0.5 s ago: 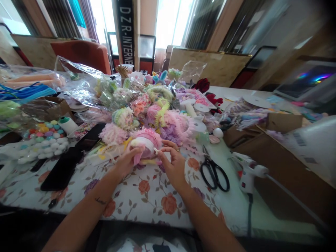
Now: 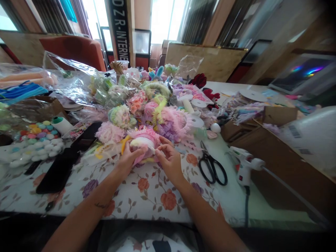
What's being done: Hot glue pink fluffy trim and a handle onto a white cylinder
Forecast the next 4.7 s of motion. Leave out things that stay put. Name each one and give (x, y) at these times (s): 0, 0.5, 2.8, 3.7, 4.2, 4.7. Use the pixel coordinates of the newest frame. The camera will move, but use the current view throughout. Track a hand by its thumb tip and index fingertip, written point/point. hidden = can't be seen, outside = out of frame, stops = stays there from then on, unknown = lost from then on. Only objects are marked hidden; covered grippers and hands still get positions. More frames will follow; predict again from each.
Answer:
right hand: (157, 150)/(157, 152) (157, 149)/(157, 151) (152, 153)/(149, 153) stops

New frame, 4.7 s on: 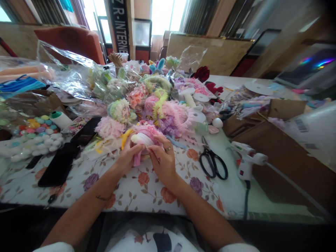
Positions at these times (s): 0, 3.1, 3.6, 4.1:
white cylinder with pink fluffy trim: (144, 137) (142, 154) (142, 156) (143, 151)
right hand: (152, 149)/(147, 149) (162, 157)/(153, 136) (160, 155)/(153, 136) (162, 148)/(159, 134)

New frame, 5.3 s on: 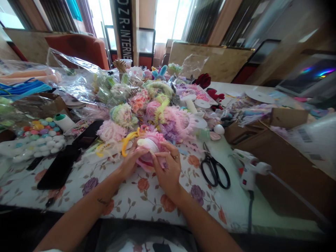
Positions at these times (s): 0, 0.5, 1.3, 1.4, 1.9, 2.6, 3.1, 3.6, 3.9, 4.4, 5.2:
white cylinder with pink fluffy trim: (150, 146) (151, 147) (151, 147) (150, 147) (150, 147) (154, 146) (158, 145) (157, 146) (156, 147) (156, 147) (154, 148)
left hand: (147, 149)/(148, 142) (148, 150)/(148, 139) (148, 150)/(148, 141) (148, 150)/(148, 141) (148, 150)/(147, 142) (145, 147)/(147, 138) (147, 149)/(141, 143) (144, 145)/(143, 145) (142, 144)/(142, 145) (144, 146)/(142, 145) (143, 146)/(140, 150)
right hand: (156, 155)/(154, 156) (157, 155)/(155, 158) (156, 155)/(155, 158) (156, 155)/(155, 158) (153, 156)/(157, 149) (147, 158)/(172, 134) (149, 156)/(175, 135) (149, 156)/(171, 135) (148, 158)/(169, 136) (148, 158)/(169, 136) (147, 164)/(164, 135)

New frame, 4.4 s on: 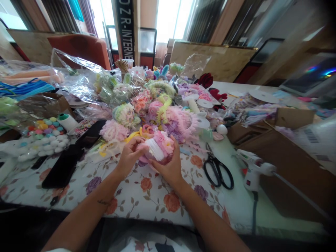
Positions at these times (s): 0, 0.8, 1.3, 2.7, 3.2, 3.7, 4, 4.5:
white cylinder with pink fluffy trim: (160, 147) (157, 148) (155, 150) (141, 139) (142, 139) stops
white hot glue gun: (254, 167) (254, 167) (254, 167) hidden (174, 168) (173, 176) (174, 178) (172, 180)
left hand: (147, 146)/(145, 145) (146, 145)/(143, 150) (146, 144)/(149, 140) (135, 136)/(131, 132) unknown
right hand: (151, 158)/(172, 136) (151, 164)/(167, 135) (153, 166)/(166, 134) unknown

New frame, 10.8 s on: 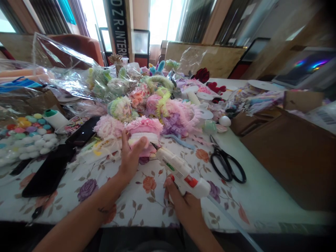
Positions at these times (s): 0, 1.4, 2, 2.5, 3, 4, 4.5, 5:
white hot glue gun: (182, 174) (182, 174) (275, 161) (263, 153) stops
right hand: (167, 176)/(167, 192) (166, 177)/(164, 176) (246, 161)/(243, 167) (251, 163)/(266, 179) (153, 150)/(157, 135) (159, 151)/(158, 135) (148, 155)/(154, 154) (151, 155)/(154, 151)

